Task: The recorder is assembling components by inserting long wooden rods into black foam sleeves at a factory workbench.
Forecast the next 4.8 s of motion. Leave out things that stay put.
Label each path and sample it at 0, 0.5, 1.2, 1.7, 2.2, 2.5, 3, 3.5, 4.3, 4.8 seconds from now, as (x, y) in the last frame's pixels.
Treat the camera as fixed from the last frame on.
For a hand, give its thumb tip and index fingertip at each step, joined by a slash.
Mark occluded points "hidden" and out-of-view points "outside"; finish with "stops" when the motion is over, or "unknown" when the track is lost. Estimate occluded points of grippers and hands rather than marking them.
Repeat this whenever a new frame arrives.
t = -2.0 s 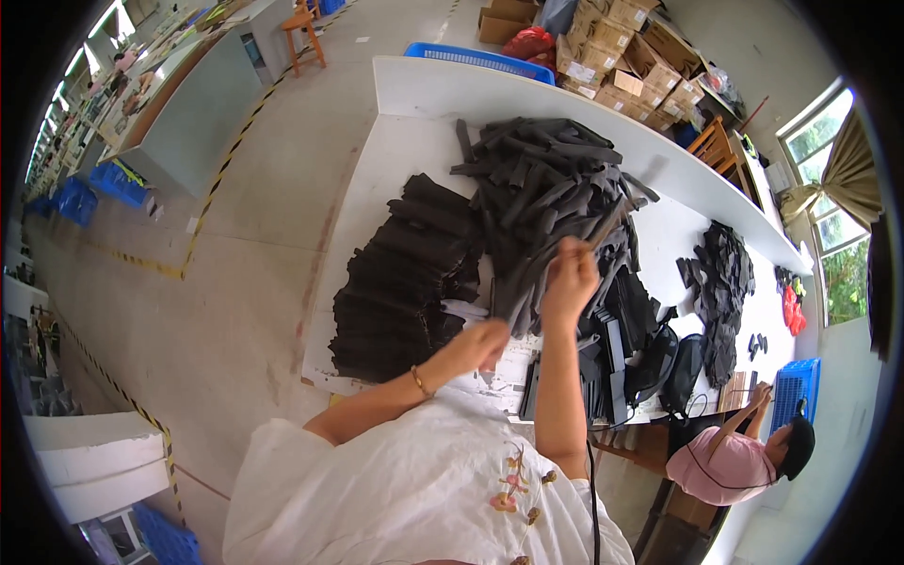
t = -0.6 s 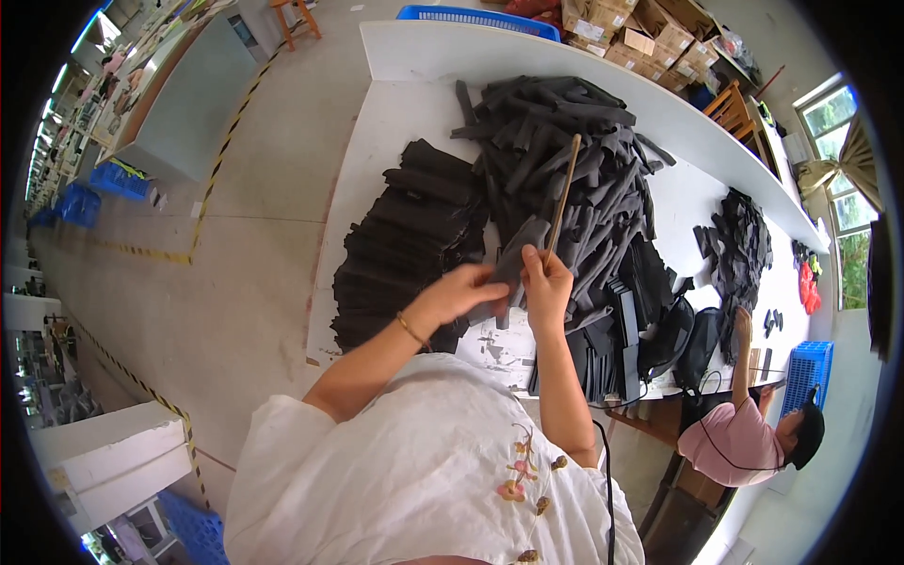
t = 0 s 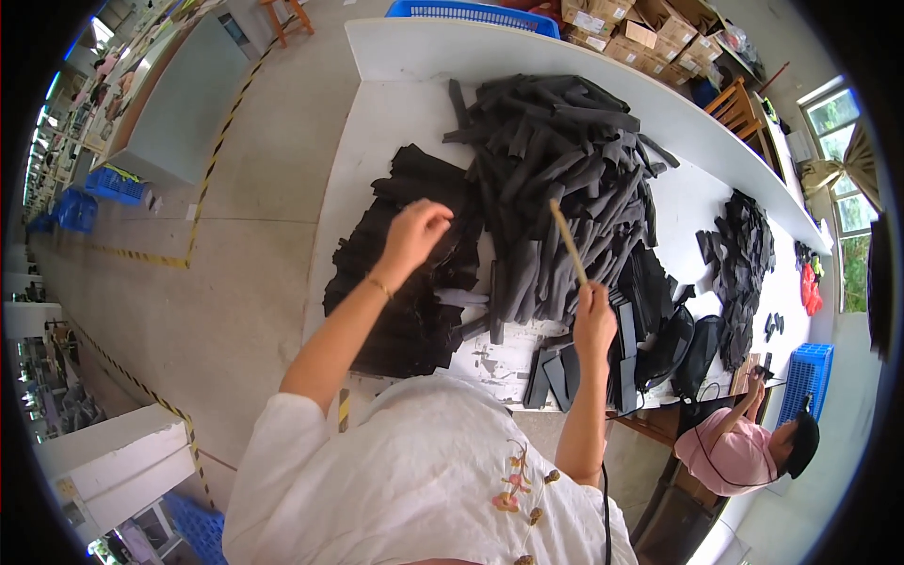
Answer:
long wooden rod: (571, 249) (489, 239) (430, 258) (444, 325) (533, 292) (509, 264) (599, 200) (566, 204) (494, 230) (462, 254)
black fabric sleeve: hidden (422, 216) (428, 256) (411, 288) (450, 311) (484, 311) (523, 292) (503, 295) hidden hidden
black fabric sleeve: hidden hidden hidden hidden hidden hidden hidden hidden (436, 198) (447, 234)
left hand: (446, 225)/(447, 217) (430, 202)/(427, 198) (435, 257)/(448, 250) (396, 238)/(405, 238) (411, 242)/(423, 243) (501, 319)/(502, 318) (479, 292)/(479, 274) (460, 233)/(468, 244) (443, 190)/(444, 188) (417, 205)/(404, 175)
right hand: (583, 290)/(590, 287) (527, 268)/(525, 258) (460, 316)/(454, 296) (461, 359)/(463, 365) (469, 320)/(475, 309) (497, 297)/(499, 302) (544, 247)/(536, 263) (540, 264)/(538, 270) (527, 257)/(528, 252) (479, 289)/(476, 275)

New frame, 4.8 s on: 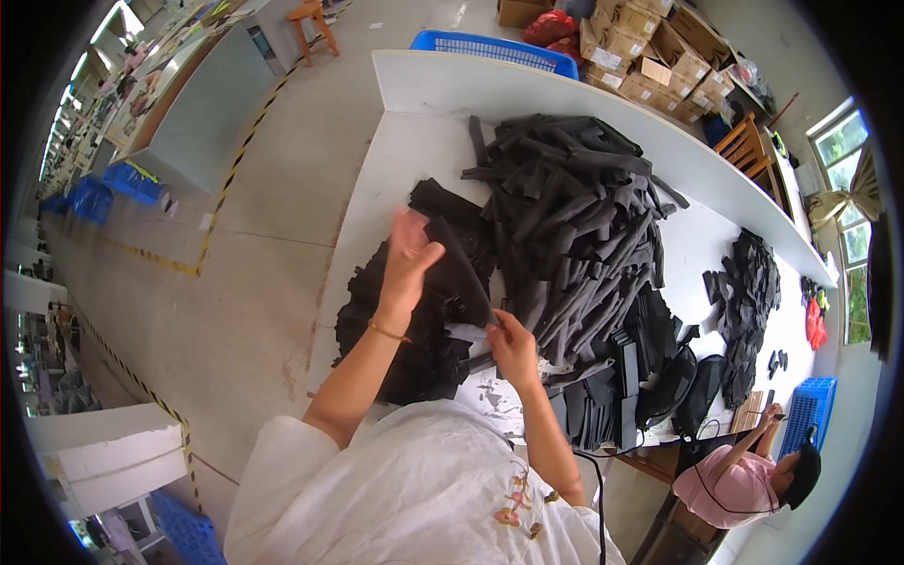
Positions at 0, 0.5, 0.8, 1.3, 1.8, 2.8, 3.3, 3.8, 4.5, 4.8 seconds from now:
long wooden rod: (477, 292) (473, 344) (460, 406) (500, 300) (467, 286) (706, 299) (692, 296) (625, 260) (557, 267) (604, 184)
black fabric sleeve: (465, 271) (456, 311) (402, 281) (472, 317) (470, 317) (576, 280) (560, 334) (533, 328) (510, 337) (585, 277)
left hand: (442, 244)/(430, 213) (447, 267)/(456, 265) (370, 221)/(381, 228) (439, 253)/(446, 262) (441, 255)/(450, 264) (473, 380)/(472, 388) (525, 376)/(521, 384) (523, 322)/(523, 301) (507, 291)/(510, 300) (442, 221)/(443, 225)
right hand: (491, 327)/(490, 313) (472, 363)/(475, 362) (492, 432)/(498, 434) (486, 337)/(492, 329) (481, 333)/(484, 324) (640, 292)/(626, 298) (621, 289)/(608, 300) (562, 309)/(557, 326) (516, 323)/(518, 325) (604, 245)/(604, 247)

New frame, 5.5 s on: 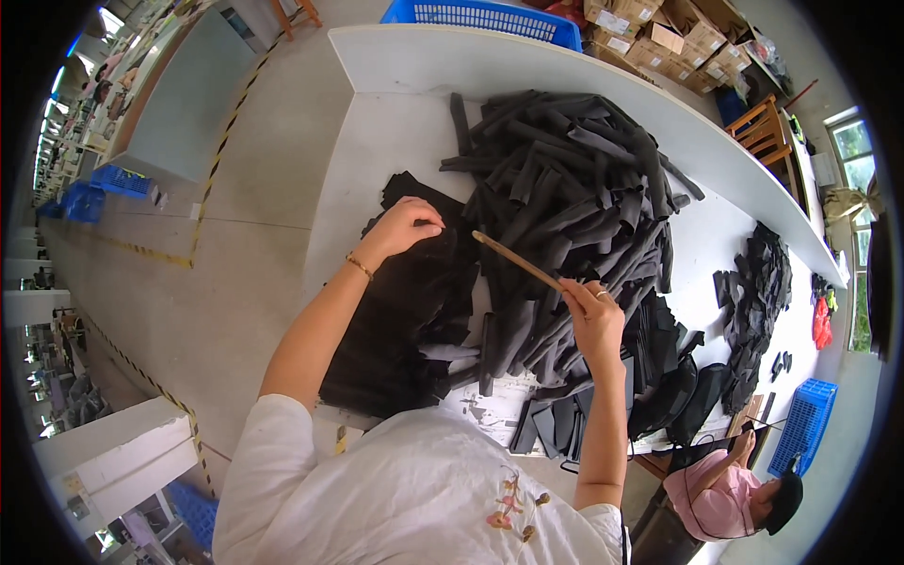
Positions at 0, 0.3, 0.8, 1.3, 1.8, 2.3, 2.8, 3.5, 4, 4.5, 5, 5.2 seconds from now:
long wooden rod: (525, 266) (499, 291) (425, 284) (442, 359) (476, 411) (491, 300) (623, 241) (529, 276) (618, 260) (756, 186) (511, 277) (497, 281)
black fabric sleeve: (431, 240) (448, 267) (427, 287) (425, 321) (428, 330) (476, 357) (516, 358) (463, 344) (500, 338) (658, 179) (597, 129) (597, 129)
left hand: (437, 232)/(438, 227) (453, 260)/(454, 255) (424, 298)/(438, 291) (416, 289)/(426, 287) (384, 272)/(403, 268) (468, 356)/(479, 330) (445, 368)/(458, 376) (424, 286)/(445, 298) (476, 372)/(477, 395) (441, 264)/(443, 259) (441, 235)/(443, 230) (440, 241)/(442, 237)
right hand: (569, 294)/(568, 282) (527, 312)/(528, 295) (457, 344)/(456, 327) (446, 387)/(441, 389) (501, 458)/(512, 463) (471, 356)/(487, 361) (556, 308)/(550, 321) (471, 340)/(476, 338) (536, 288)/(541, 289) (709, 170)/(703, 170) (551, 308)/(551, 298) (540, 313)/(539, 302)

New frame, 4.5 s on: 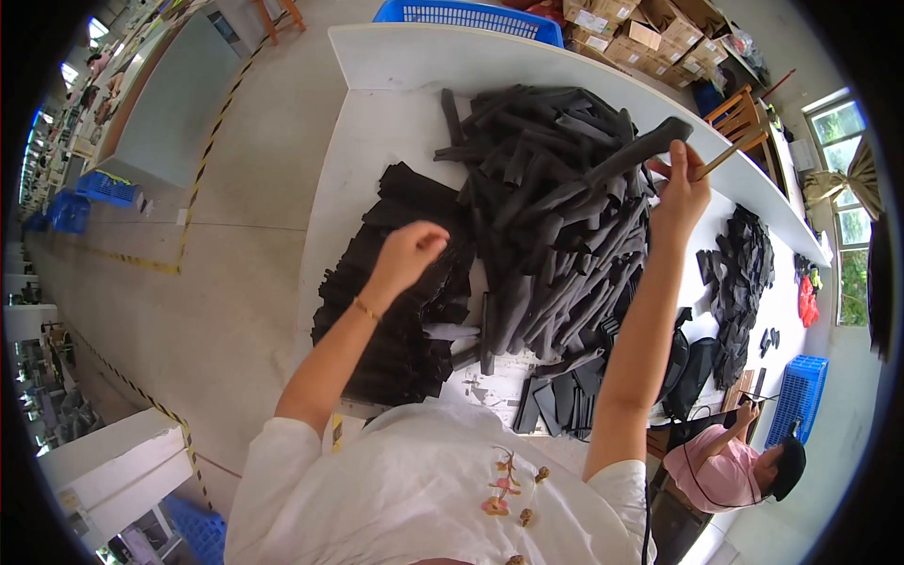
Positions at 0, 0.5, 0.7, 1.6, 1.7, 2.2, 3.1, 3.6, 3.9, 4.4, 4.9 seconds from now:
long wooden rod: (725, 154) (506, 254) (494, 258) (498, 285) (496, 281) (485, 293) (430, 306) (429, 286) (439, 349) (459, 369) (447, 428)
black fabric sleeve: (637, 151) (582, 111) (582, 111) hidden hidden hidden hidden hidden hidden hidden hidden
black fabric sleeve: hidden hidden hidden hidden hidden (416, 252) (422, 302) (425, 290) (424, 318) (427, 311) (375, 312)
left hand: (441, 242)/(443, 239) (437, 220)/(438, 215) (438, 224)/(439, 220) (429, 233)/(427, 230) (424, 234)/(422, 232) (422, 245)/(425, 244) (418, 302)/(429, 286) (427, 303)/(439, 293) (414, 282)/(424, 280) (407, 273)/(423, 270) (315, 249)/(332, 242)
right hand: (681, 143)/(677, 145) (546, 281)/(545, 272) (536, 285)/(534, 276) (535, 318)/(536, 311) (534, 313)/(535, 305) (527, 323)/(529, 314) (463, 347)/(456, 324) (451, 343)/(455, 322) (441, 372)/(441, 374) (478, 412)/(480, 416) (488, 456)/(487, 458)

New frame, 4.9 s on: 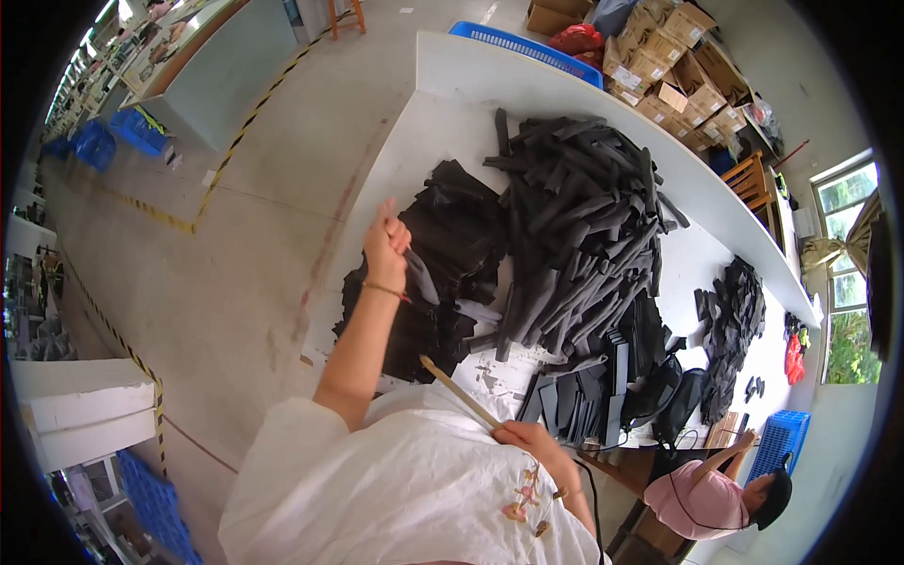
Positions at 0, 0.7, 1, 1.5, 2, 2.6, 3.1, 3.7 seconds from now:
long wooden rod: (465, 398) (509, 255) (596, 270) (669, 233) (655, 205) (591, 196) (549, 238) hidden
black fabric sleeve: (420, 274) (455, 287) (482, 294) (566, 253) (567, 247) (645, 189) stops
black fabric sleeve: hidden hidden hidden hidden hidden hidden (484, 214) (537, 294)
left hand: (380, 202)/(396, 202) (412, 217)/(427, 220) (402, 217)/(416, 225) (503, 364)/(491, 378) (548, 281)/(552, 284) (484, 208)/(482, 202) (494, 208)/(494, 201) (539, 307)/(562, 291)
right hand: (501, 431)/(498, 434) (485, 316)/(495, 288) (503, 309)/(510, 305) (613, 231)/(617, 237) (611, 201)/(612, 208) (602, 245)/(613, 234) (587, 273)/(586, 264) (527, 309)/(523, 304)

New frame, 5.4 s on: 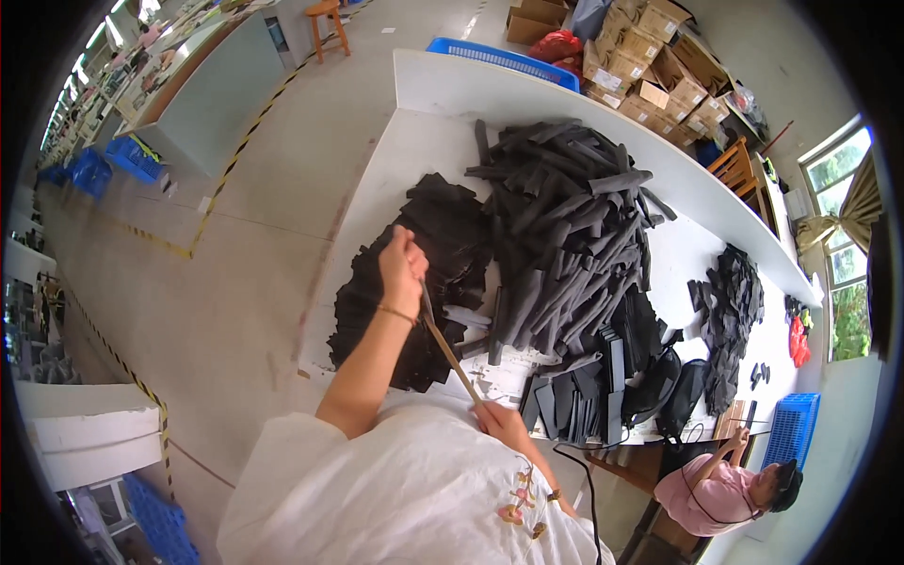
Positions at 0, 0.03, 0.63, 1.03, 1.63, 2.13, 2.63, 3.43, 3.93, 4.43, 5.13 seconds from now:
long wooden rod: (449, 356) (457, 374) (548, 245) (622, 224) (553, 216) (648, 158) (522, 221) (501, 271) (448, 300) (457, 325) (493, 347)
black fabric sleeve: (424, 292) (420, 297) (499, 322) (531, 276) (498, 277) (614, 193) (605, 182) stops
black fabric sleeve: hidden hidden hidden hidden hidden hidden (455, 199) (454, 243) (436, 280) (441, 288) (435, 267)
left hand: (405, 228)/(419, 242) (390, 220)/(405, 232) (474, 245)/(478, 255) (510, 324)/(507, 348) (482, 229)/(492, 236) (451, 206)/(447, 200) (455, 194)/(453, 192) (450, 230)/(450, 224) (425, 260)/(439, 251) (440, 262)/(444, 260) (416, 206)/(434, 204)
right hand: (480, 409)/(475, 409) (483, 420)/(478, 419) (509, 295)/(503, 299) (558, 248)/(552, 253) (521, 271)/(518, 277) (637, 186)/(646, 182) (549, 257)/(550, 248) (536, 300)/(536, 288) (461, 321)/(455, 316) (457, 339)/(456, 335) (509, 397)/(511, 399)

